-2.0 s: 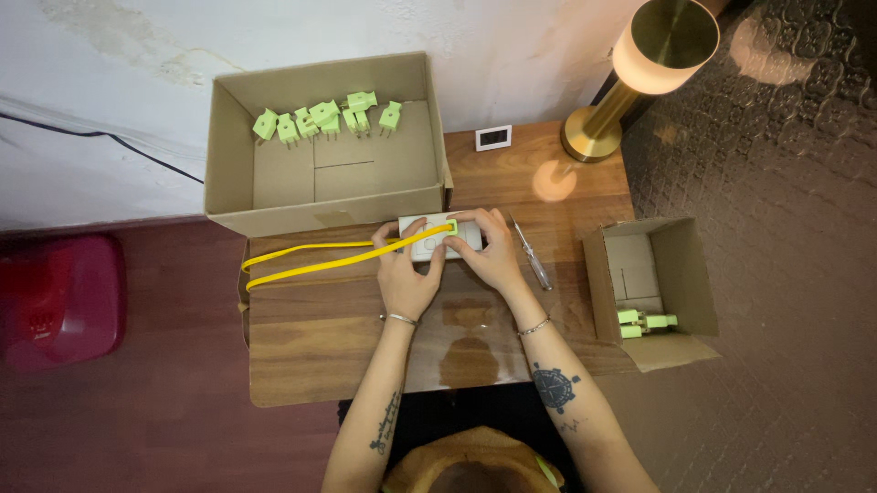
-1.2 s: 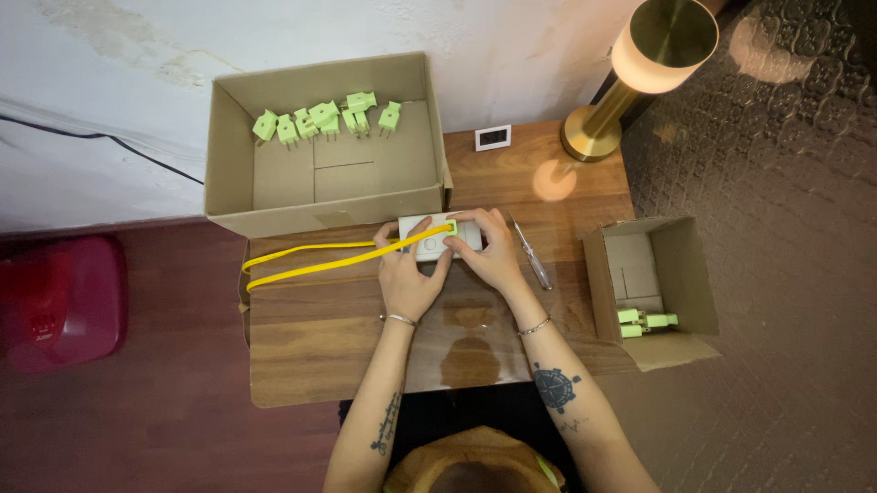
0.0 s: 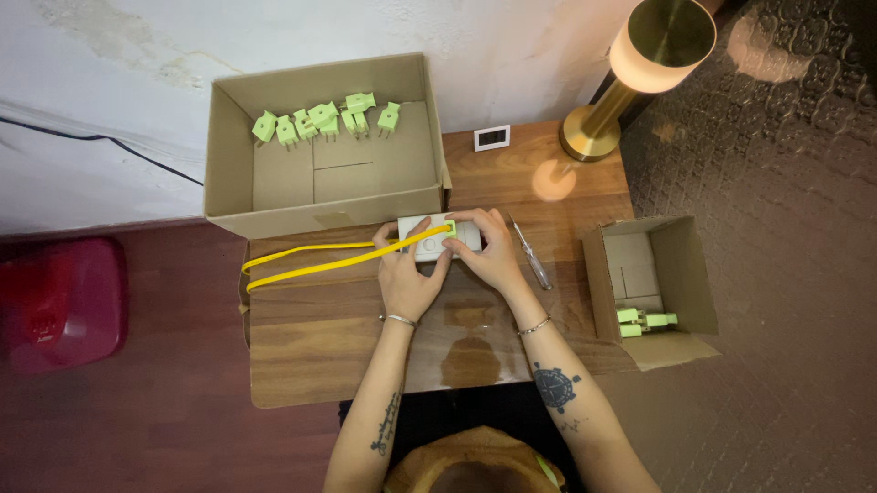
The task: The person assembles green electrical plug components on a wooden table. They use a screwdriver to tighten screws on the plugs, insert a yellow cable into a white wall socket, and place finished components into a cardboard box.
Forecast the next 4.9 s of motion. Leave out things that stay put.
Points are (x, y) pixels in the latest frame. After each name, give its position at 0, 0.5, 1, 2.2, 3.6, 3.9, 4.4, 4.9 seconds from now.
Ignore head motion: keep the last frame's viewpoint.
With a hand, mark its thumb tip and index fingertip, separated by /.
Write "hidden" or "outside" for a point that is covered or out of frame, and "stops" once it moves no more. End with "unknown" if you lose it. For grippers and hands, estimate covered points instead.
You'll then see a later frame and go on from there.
green plug body: (451, 229) (449, 230) (449, 230) (462, 240) (486, 287) stops
clear-handled screwdriver: (532, 256) (532, 256) (532, 256) (532, 256) (532, 256) (531, 256) (529, 277) (514, 270)
yellow cable: (336, 264) (335, 265) (335, 266) (339, 279) (337, 298) stops
left hand: (451, 250)/(429, 220) (451, 251)/(429, 219) (451, 251)/(429, 220) (455, 258)/(422, 224) (492, 300)/(482, 281) stops
right hand: (443, 242)/(448, 217) (440, 244)/(444, 219) (441, 242)/(446, 220) (452, 253)/(455, 226) (527, 270)/(546, 264) (530, 270)/(546, 272) (512, 276)/(522, 272) (495, 270)/(507, 263)

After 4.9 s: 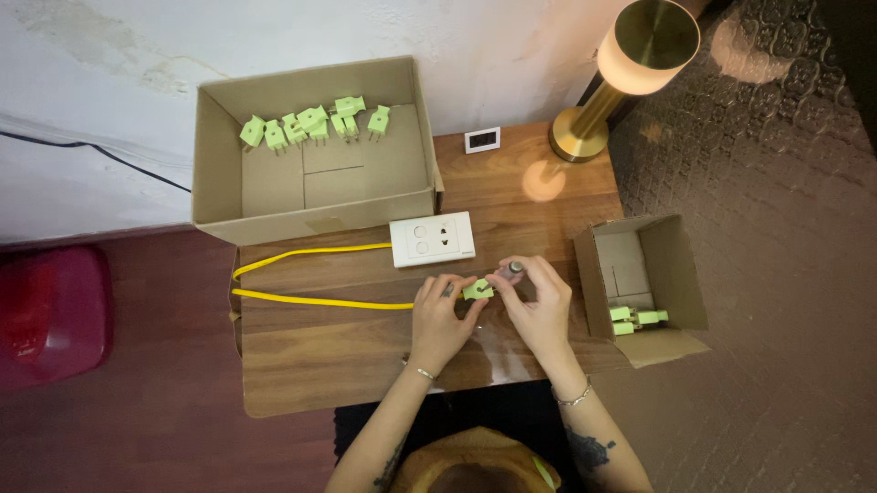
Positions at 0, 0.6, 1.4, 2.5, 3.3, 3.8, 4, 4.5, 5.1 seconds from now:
clear-handled screwdriver: (507, 273) (498, 272) (496, 279) (490, 282) (488, 286) (491, 279) (492, 279) (490, 288) (494, 288)
right hand: (488, 273)/(500, 265) (480, 275)/(490, 266) (496, 285)/(473, 255) (473, 303)/(475, 271) (470, 305)/(473, 275) (487, 286)/(471, 275) (482, 296)/(476, 262) (476, 298)/(481, 282) (469, 304)/(475, 277)

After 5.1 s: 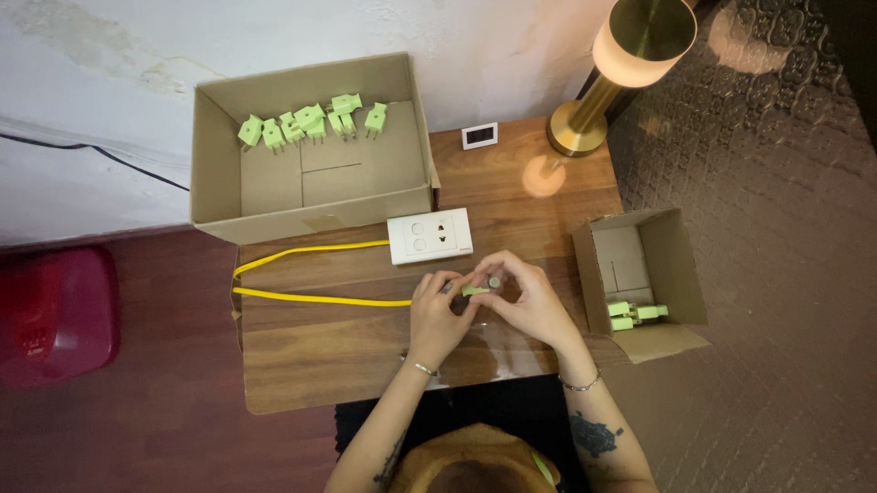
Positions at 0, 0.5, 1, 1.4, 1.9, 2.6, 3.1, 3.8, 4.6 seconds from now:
right hand: (468, 299)/(474, 272) (481, 285)/(470, 276) (466, 295)/(467, 269) (476, 289)/(473, 275) (469, 296)/(474, 274) (476, 288)/(471, 256) (470, 297)/(479, 279) (465, 300)/(471, 267) (478, 291)/(476, 262)

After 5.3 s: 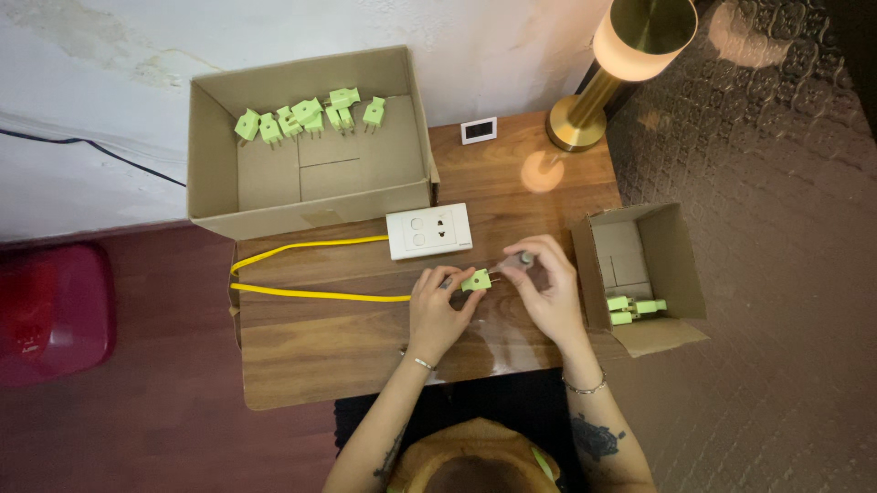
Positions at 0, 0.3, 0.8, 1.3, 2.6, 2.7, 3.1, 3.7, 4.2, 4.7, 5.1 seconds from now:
green plug cover: hidden hidden hidden hidden (477, 293) (477, 294) (476, 294) (486, 266) (485, 270) (490, 259) (490, 257)
clear-handled screwdriver: (514, 262) (517, 247) (511, 242) stops
left hand: (483, 293)/(474, 272) (483, 292)/(474, 271) (484, 292)/(475, 272) (479, 295)/(475, 273) (453, 306)/(457, 299) stops
right hand: (501, 265)/(504, 252) (515, 252)/(520, 248) (514, 261)/(516, 255) (497, 279)/(491, 273) (478, 304)/(480, 286) (478, 304)/(479, 285) (480, 308)/(478, 284) (495, 275)/(489, 259) (498, 277)/(486, 268) (503, 272)/(494, 265) (501, 272)/(493, 265)

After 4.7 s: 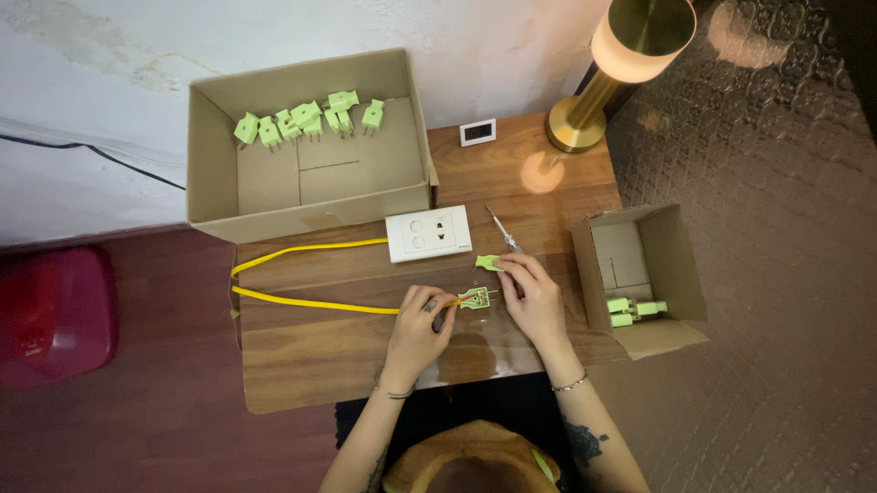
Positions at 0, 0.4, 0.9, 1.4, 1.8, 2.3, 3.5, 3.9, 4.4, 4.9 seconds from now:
brass plug prong: (491, 301) (491, 301) (491, 301) (491, 301) (491, 301) (491, 301) (491, 301) (491, 301) (489, 301) (494, 283)
right hand: (501, 274)/(492, 267) (499, 274)/(492, 268) (500, 293)/(495, 292) (500, 291)/(497, 291) (500, 290)/(495, 291) (498, 294)/(496, 293) (507, 284)/(504, 280) (505, 289)/(499, 284) (494, 307)/(497, 301) (506, 292)/(501, 288)

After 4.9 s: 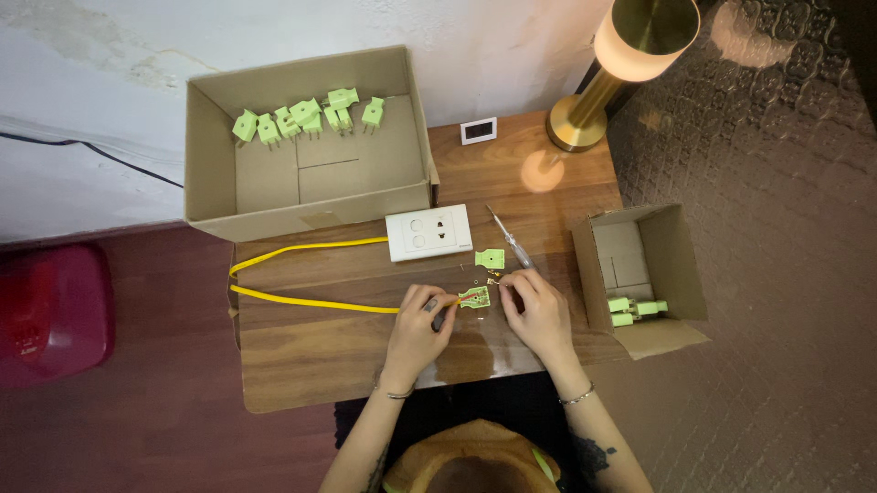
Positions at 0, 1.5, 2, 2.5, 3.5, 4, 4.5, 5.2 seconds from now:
brass plug prong: (495, 282) (493, 280) (493, 280) (493, 280) (493, 283) (489, 299) stops
left hand: (450, 307)/(456, 304) (433, 270)/(438, 269) (428, 269)/(431, 268) (428, 272)/(430, 270) (477, 308)/(473, 287) stops
right hand: (506, 291)/(501, 287) (485, 306)/(485, 288) (485, 306)/(485, 288) (485, 306)/(485, 288) (501, 290)/(499, 287) (494, 300)/(494, 298) (494, 299)/(493, 295) (504, 284)/(502, 283)

